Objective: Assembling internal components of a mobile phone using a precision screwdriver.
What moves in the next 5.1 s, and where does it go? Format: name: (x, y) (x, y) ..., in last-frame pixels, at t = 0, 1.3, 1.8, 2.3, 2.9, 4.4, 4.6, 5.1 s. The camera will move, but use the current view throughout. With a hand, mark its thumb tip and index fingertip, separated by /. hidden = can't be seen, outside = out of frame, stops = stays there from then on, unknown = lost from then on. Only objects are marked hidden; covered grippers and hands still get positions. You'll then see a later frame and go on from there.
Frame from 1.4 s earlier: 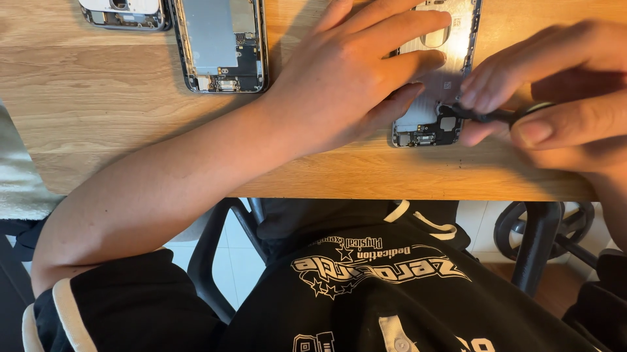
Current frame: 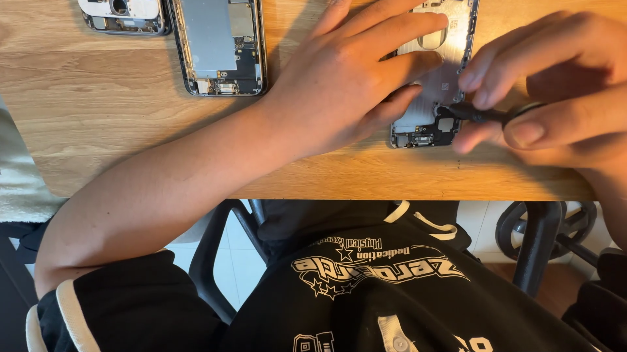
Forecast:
black precision screwdriver: (490, 115) (538, 43) (495, 91) (493, 115) (493, 122) (497, 131) (495, 125) (485, 124)
left hand: (418, 86)/(425, 68) (430, 84)/(425, 76) (413, 63)/(418, 55) (403, 89)/(436, 71) (406, 89)/(435, 71) (400, 74)/(424, 76) stops
right hand: (470, 154)/(515, 137) (494, 70)/(485, 54) (472, 123)/(526, 77) (513, 135)/(447, 116) (513, 141)/(447, 114) (524, 159)/(503, 151) (488, 167)/(518, 154) (521, 150)/(475, 118)

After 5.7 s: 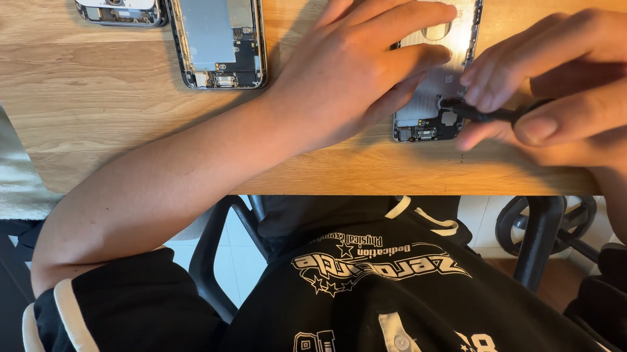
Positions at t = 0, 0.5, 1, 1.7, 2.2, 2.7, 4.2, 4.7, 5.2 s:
black precision screwdriver: (495, 114) (521, 58) (536, 19) (552, 80) (559, 84) (547, 113) (540, 103) (528, 99) (575, 65)
left hand: (416, 74)/(439, 64) (420, 80)/(439, 62) (444, 74)/(434, 66) (431, 81)/(441, 15) (416, 145)/outside (419, 148)/outside (417, 147)/outside (414, 145)/outside (424, 150)/outside
right hand: (490, 147)/(526, 135) (468, 90)/(467, 84) (509, 35)/(500, 21) (528, 112)/(500, 81) (502, 106)/(514, 86) (585, 125)/(519, 97) (536, 136)/(583, 116) (524, 133)/(550, 108) (534, 70)/(526, 71)

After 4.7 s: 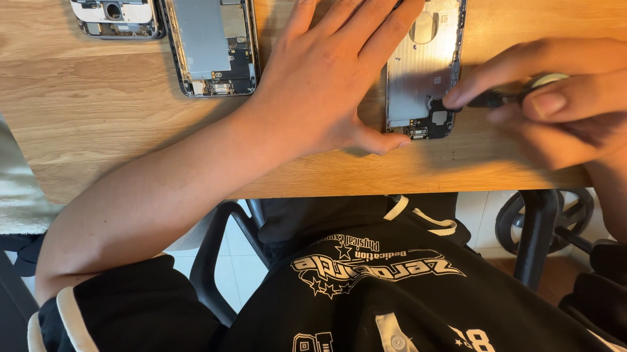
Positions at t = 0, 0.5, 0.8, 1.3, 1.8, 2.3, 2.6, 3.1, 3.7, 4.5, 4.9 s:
black precision screwdriver: (507, 97) (551, 64) (532, 32) (535, 41) (500, 122) (494, 146) (494, 148) (485, 137) (484, 134) (512, 74) (488, 101)
left hand: (405, 145)/outside (414, 150)/outside (435, 119)/(430, 54) (431, 75)/(423, 65) (423, 79)/(424, 46) (418, 78)/(423, 48) (416, 78)/(423, 46) (425, 75)/(422, 48) (424, 80)/(423, 47) (425, 96)/(425, 69) (419, 95)/(418, 78)
right hand: (507, 129)/(527, 104) (513, 69)/(506, 70) (496, 48)/(511, 32) (503, 65)/(497, 51) (515, 127)/(491, 117) (510, 174)/(460, 133) (513, 176)/(457, 143) (467, 176)/(516, 161) (504, 160)/(458, 126) (475, 104)/(499, 80) (462, 140)/(515, 83)

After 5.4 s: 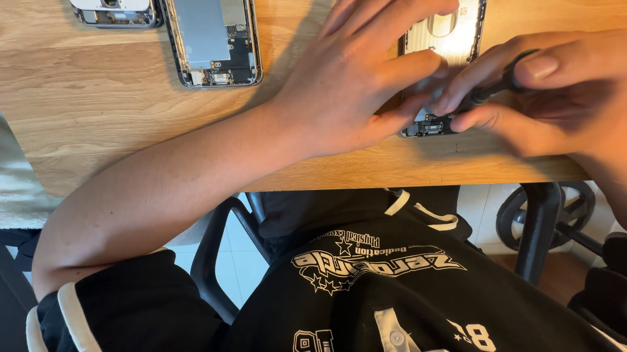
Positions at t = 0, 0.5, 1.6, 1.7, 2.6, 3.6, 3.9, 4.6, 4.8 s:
black precision screwdriver: (493, 88) (491, 88) (492, 82) (491, 83) (480, 125) (533, 44) (532, 66) (490, 102) (487, 127)
left hand: (430, 93)/(428, 79) (425, 89)/(425, 78) (422, 108)/(422, 86) (421, 109)/(421, 87) (421, 101)/(425, 80) (443, 98)/(441, 80) (432, 67)/(431, 58) (423, 72)/(439, 19) (426, 66)/(437, 19)
right hand: (465, 133)/(524, 65) (465, 134)/(522, 69) (469, 127)/(520, 54) (467, 127)/(523, 59) (505, 152)/(450, 127) (499, 68)/(489, 53) (511, 70)/(473, 77) (461, 129)/(494, 105) (473, 162)/(498, 135)

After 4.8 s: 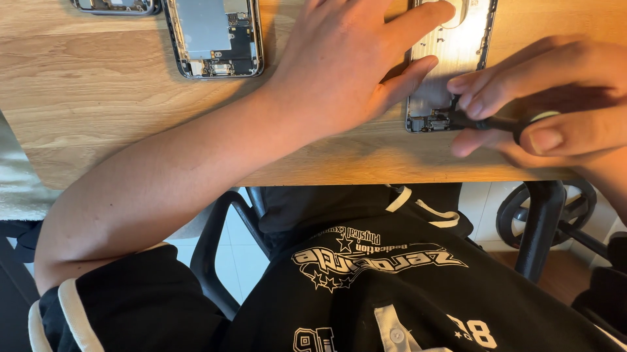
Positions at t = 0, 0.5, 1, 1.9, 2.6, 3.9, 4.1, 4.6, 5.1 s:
black precision screwdriver: (495, 123) (491, 123) (501, 127) (497, 126) (532, 35) (464, 102) (463, 104) (460, 122) (460, 125)
left hand: (433, 59)/(445, 9) (432, 55)/(446, 9) (426, 58)/(446, 10) (428, 57)/(444, 11) (435, 77)/(450, 33) (406, 31)/(433, 29) (410, 21)/(432, 20) (399, 36)/(390, 57) (388, 49)/(384, 75)
right hand: (478, 158)/(506, 132) (488, 162)/(531, 143) (509, 168)/(530, 148) (506, 156)/(526, 148) (498, 57)/(488, 50) (485, 107)/(424, 110) (492, 106)/(418, 106) (463, 133)/(444, 114) (469, 138)/(479, 140)

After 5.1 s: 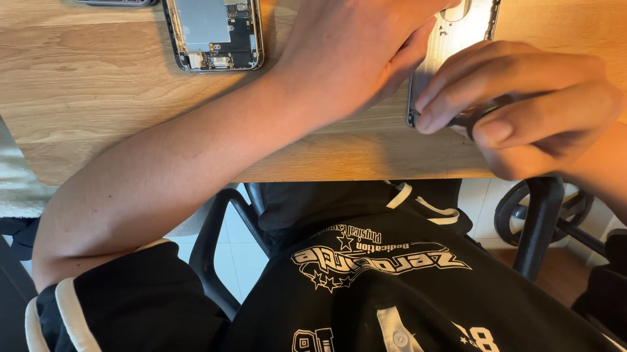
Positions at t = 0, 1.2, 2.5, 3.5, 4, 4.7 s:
black precision screwdriver: (464, 119) (465, 119) (544, 20) (469, 104) (465, 126) (462, 108)
left hand: (390, 44)/(387, 69) (393, 47)/(381, 74) (448, 42)/(452, 27) (430, 35)/(426, 31) (424, 30)/(419, 35) (427, 28)/(434, 17)
right hand: (472, 133)/(483, 134) (466, 145)/(482, 129) (506, 49)/(466, 47) (500, 114)/(433, 104) (471, 159)/(491, 149) (467, 133)/(485, 124)

